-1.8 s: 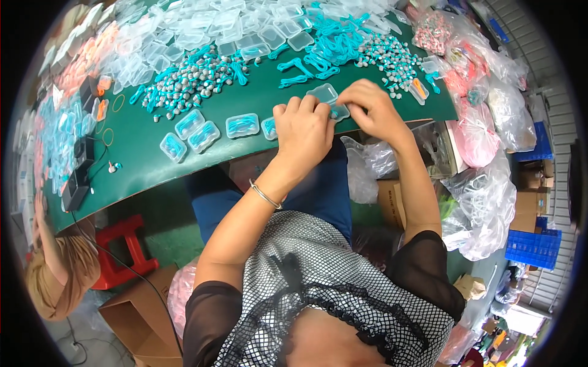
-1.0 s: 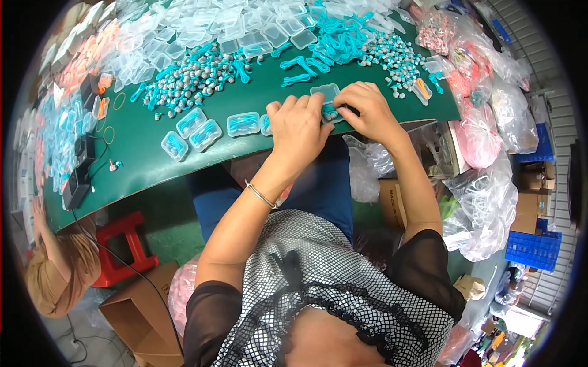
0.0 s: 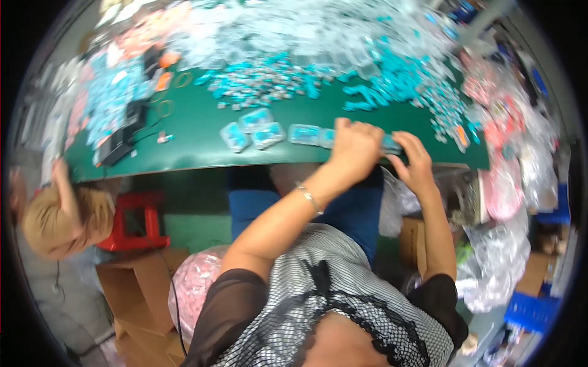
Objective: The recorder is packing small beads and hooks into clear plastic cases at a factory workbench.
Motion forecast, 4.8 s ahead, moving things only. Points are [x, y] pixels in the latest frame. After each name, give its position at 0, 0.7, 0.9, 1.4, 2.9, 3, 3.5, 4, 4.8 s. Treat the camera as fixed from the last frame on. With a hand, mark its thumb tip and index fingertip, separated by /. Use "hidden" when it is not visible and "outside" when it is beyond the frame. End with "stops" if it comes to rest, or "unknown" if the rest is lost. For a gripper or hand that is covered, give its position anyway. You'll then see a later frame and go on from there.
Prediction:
clear hinged plastic case: [390, 144] [377, 130] [372, 138] hidden hidden hidden hidden hidden hidden
filled clear plastic case: [305, 135] [305, 135] [305, 135] [305, 135] [272, 134] [273, 139] [300, 186] hidden hidden
filled clear plastic case: [328, 139] [326, 138] [326, 138] [324, 138] [288, 144] [288, 152] [320, 196] hidden hidden
left hand: [378, 153]/[376, 139] [373, 144]/[370, 127] [366, 151]/[365, 129] [290, 156]/[275, 119] [264, 145]/[265, 123] [266, 148]/[266, 129] [303, 194]/[308, 183] [294, 182]/[292, 179] [429, 177]/[436, 173]
right hand: [392, 155]/[396, 138] [382, 137]/[383, 125] [373, 148]/[373, 132] [330, 163]/[328, 124] [294, 155]/[289, 131] [293, 161]/[288, 138] [315, 206]/[315, 192] [296, 183]/[300, 175] [496, 104]/[509, 97]

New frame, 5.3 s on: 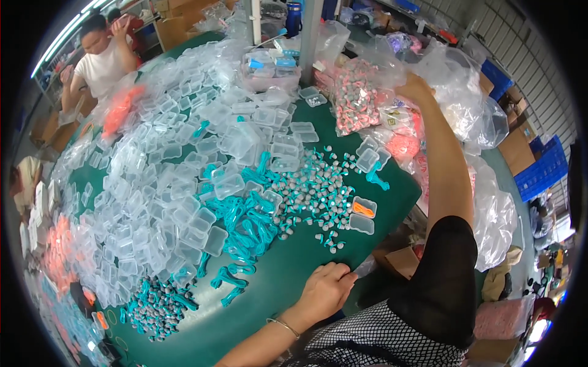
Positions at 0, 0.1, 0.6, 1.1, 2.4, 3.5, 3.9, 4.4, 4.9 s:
clear bag of pink and grey beads: [356, 95] [359, 92] [369, 75] [383, 45] [92, 109] [150, 110] [147, 106] [112, 119] [143, 127]
left hand: [351, 285]/[356, 277] [354, 285]/[357, 277] [354, 282]/[356, 276] [357, 276]/[359, 271] [308, 283]/[307, 275] [306, 282]/[306, 280] [304, 280]/[304, 279] [309, 281]/[308, 280] [309, 282]/[308, 281]
right hand: [397, 88]/[405, 69] [394, 84]/[402, 75] [400, 34]/[404, 36] outside unknown

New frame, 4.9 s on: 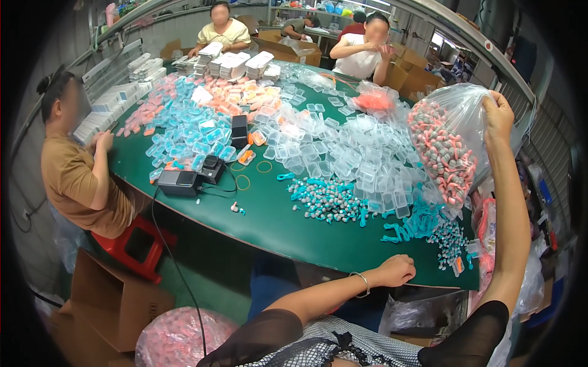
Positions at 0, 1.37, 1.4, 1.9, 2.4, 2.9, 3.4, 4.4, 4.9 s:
clear bag of pink and grey beads: [447, 145] [492, 208] [494, 208] [503, 212] [483, 210] [483, 210] [478, 209] stops
clear hinged plastic case: hidden hidden hidden hidden hidden hidden [374, 200] [376, 209] [393, 206]
left hand: [409, 278]/[408, 278] [406, 281]/[407, 280] [407, 282]/[408, 280] [402, 279]/[404, 277] [401, 278]/[404, 276] [407, 279]/[408, 277] [370, 263]/[373, 257] [343, 245]/[345, 242] [344, 246]/[345, 243]
right hand: [481, 94]/[482, 90] [530, 174]/[531, 168] [531, 177]/[533, 172] [533, 181]/[536, 180] [492, 220]/[498, 218] [492, 220]/[500, 211] [399, 249]/[399, 245] [376, 217]/[378, 205] [402, 198]/[401, 191]

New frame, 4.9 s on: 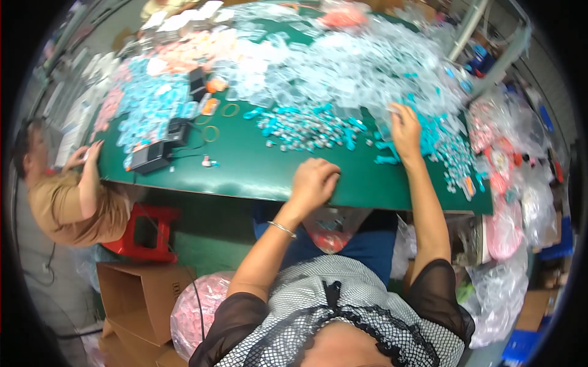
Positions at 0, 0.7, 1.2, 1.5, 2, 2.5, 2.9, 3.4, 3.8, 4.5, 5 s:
clear hinged plastic case: [383, 121] [364, 175] [362, 172] [366, 175] stops
teal and grey bead: hidden hidden hidden hidden hidden hidden hidden [340, 164] [343, 170] [361, 182] [362, 183]
teal and grey bead: hidden hidden hidden hidden hidden hidden hidden [430, 157] [428, 159] [368, 182] [368, 183]
left hand: [335, 175]/[336, 172] [336, 175]/[337, 171] [327, 163]/[328, 159] [334, 143]/[334, 137] [337, 146]/[337, 146] [342, 158]/[341, 158] [332, 151]/[338, 146] [337, 167]/[340, 162] [340, 172]/[341, 168] [359, 185]/[358, 179] [361, 194]/[360, 174]
right hand: [392, 112]/[390, 104] [366, 166]/[363, 159] [374, 160]/[372, 156] [391, 165]/[391, 161] [391, 167]/[389, 163] [391, 170]/[389, 166] [407, 158]/[408, 153] [433, 158]/[434, 155] [429, 159]/[431, 157] [372, 186]/[374, 184] [389, 161]/[388, 156]

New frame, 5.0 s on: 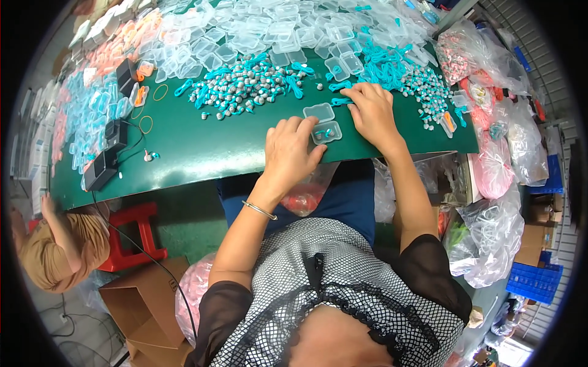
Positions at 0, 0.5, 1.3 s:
teal coiled cord: [343, 101] [324, 125] [324, 130]
right hand: [349, 104]/[347, 98] [338, 127]/[334, 120] [337, 121]/[331, 108]

